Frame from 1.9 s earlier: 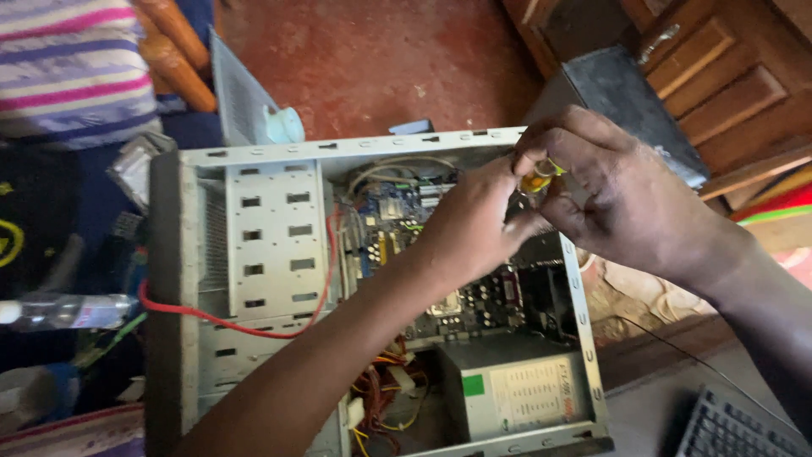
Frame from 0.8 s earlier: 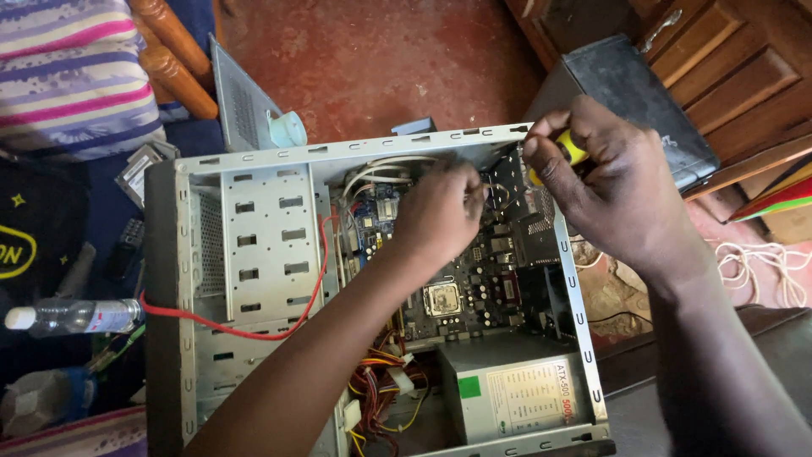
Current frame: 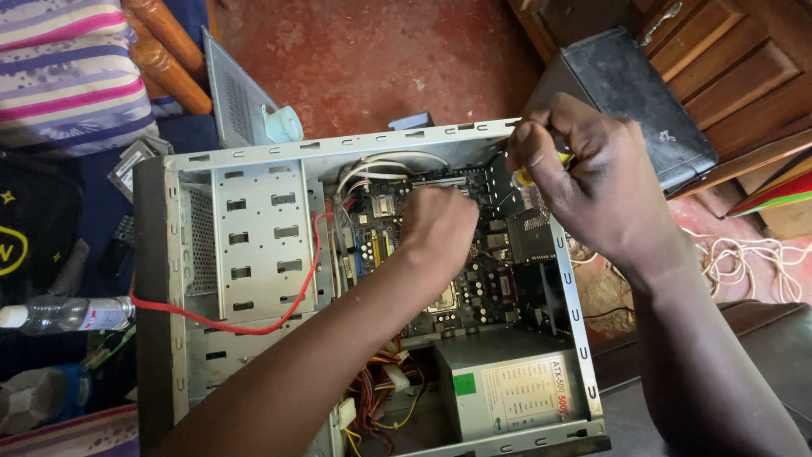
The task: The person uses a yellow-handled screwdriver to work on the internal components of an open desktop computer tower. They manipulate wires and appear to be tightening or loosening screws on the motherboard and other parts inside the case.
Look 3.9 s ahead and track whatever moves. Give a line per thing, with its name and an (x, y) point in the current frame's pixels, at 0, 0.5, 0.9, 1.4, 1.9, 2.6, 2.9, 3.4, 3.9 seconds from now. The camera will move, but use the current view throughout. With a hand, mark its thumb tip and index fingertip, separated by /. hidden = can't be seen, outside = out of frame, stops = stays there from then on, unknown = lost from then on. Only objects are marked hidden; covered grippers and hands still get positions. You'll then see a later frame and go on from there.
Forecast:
yellow-handled screwdriver: (530, 173) (528, 177) (528, 176) (529, 174) (550, 183) (509, 158) (505, 155) (511, 165) (521, 170)
thin orange twisted wire: hidden hidden (573, 250) (556, 275) (554, 254) (551, 222) (551, 223) (549, 119) (503, 109)
left hand: (439, 239)/(436, 239) (432, 217)/(440, 198) (589, 277)/(602, 281) (657, 404)/(651, 396) (491, 230)/(500, 217) (515, 176)/(507, 159) (510, 174)/(499, 155) (521, 187)/(507, 164) (521, 198)/(523, 167)
right hand: (524, 123)/(514, 164) (524, 128)/(515, 161) (515, 150)/(513, 171) (508, 176)/(527, 173) (524, 182)/(537, 175) (559, 183)/(540, 187) (554, 221)/(559, 221) (583, 113)/(570, 119) (513, 182)/(531, 162)

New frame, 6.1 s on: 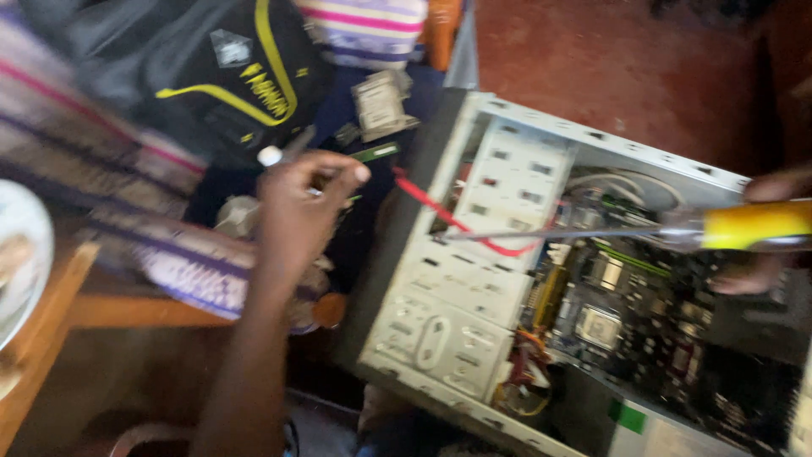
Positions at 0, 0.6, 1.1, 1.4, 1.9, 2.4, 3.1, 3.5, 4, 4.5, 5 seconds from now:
yellow-handled screwdriver: hidden (595, 213) outside outside outside outside outside outside outside outside outside
computer motherboard: (624, 292) (624, 292) (624, 292) (625, 284) (625, 285) (624, 286) (618, 285) (617, 284) (661, 294) (698, 304) (747, 316)
left hand: (359, 177)/(361, 179) (350, 211)/(335, 212) (626, 258)/(635, 253) (595, 281)/(644, 252) (589, 271)/(619, 243) (593, 276)/(632, 242) (592, 286)/(622, 246) (590, 285)/(623, 254) (633, 289)/(650, 254) (668, 296)/(683, 261) (710, 296)/(723, 256)

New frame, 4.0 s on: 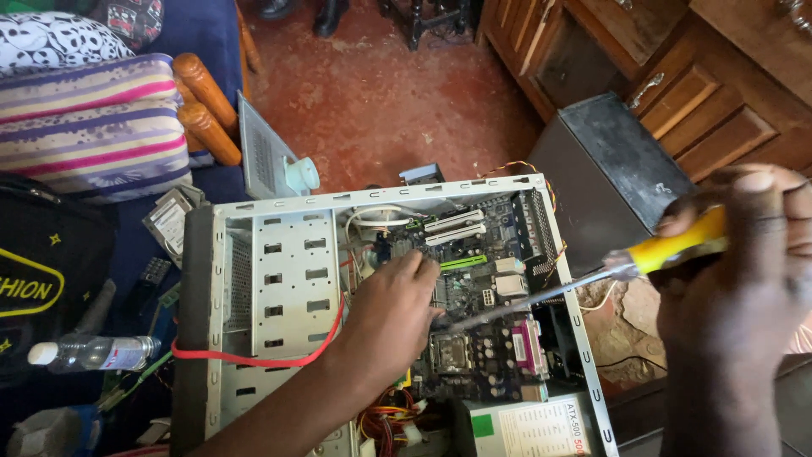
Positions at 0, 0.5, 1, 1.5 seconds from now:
yellow-handled screwdriver: (614, 267) (639, 273) (666, 271) (699, 252)
computer motherboard: (459, 305) (477, 307) (500, 308) (503, 333)
left hand: (438, 312)/(432, 278) (454, 313)/(448, 279) (467, 307)/(462, 268) (478, 328)/(474, 291)
right hand: (748, 174)/(723, 184) (762, 171)/(720, 189) (781, 169)/(745, 177) (778, 198)/(757, 199)

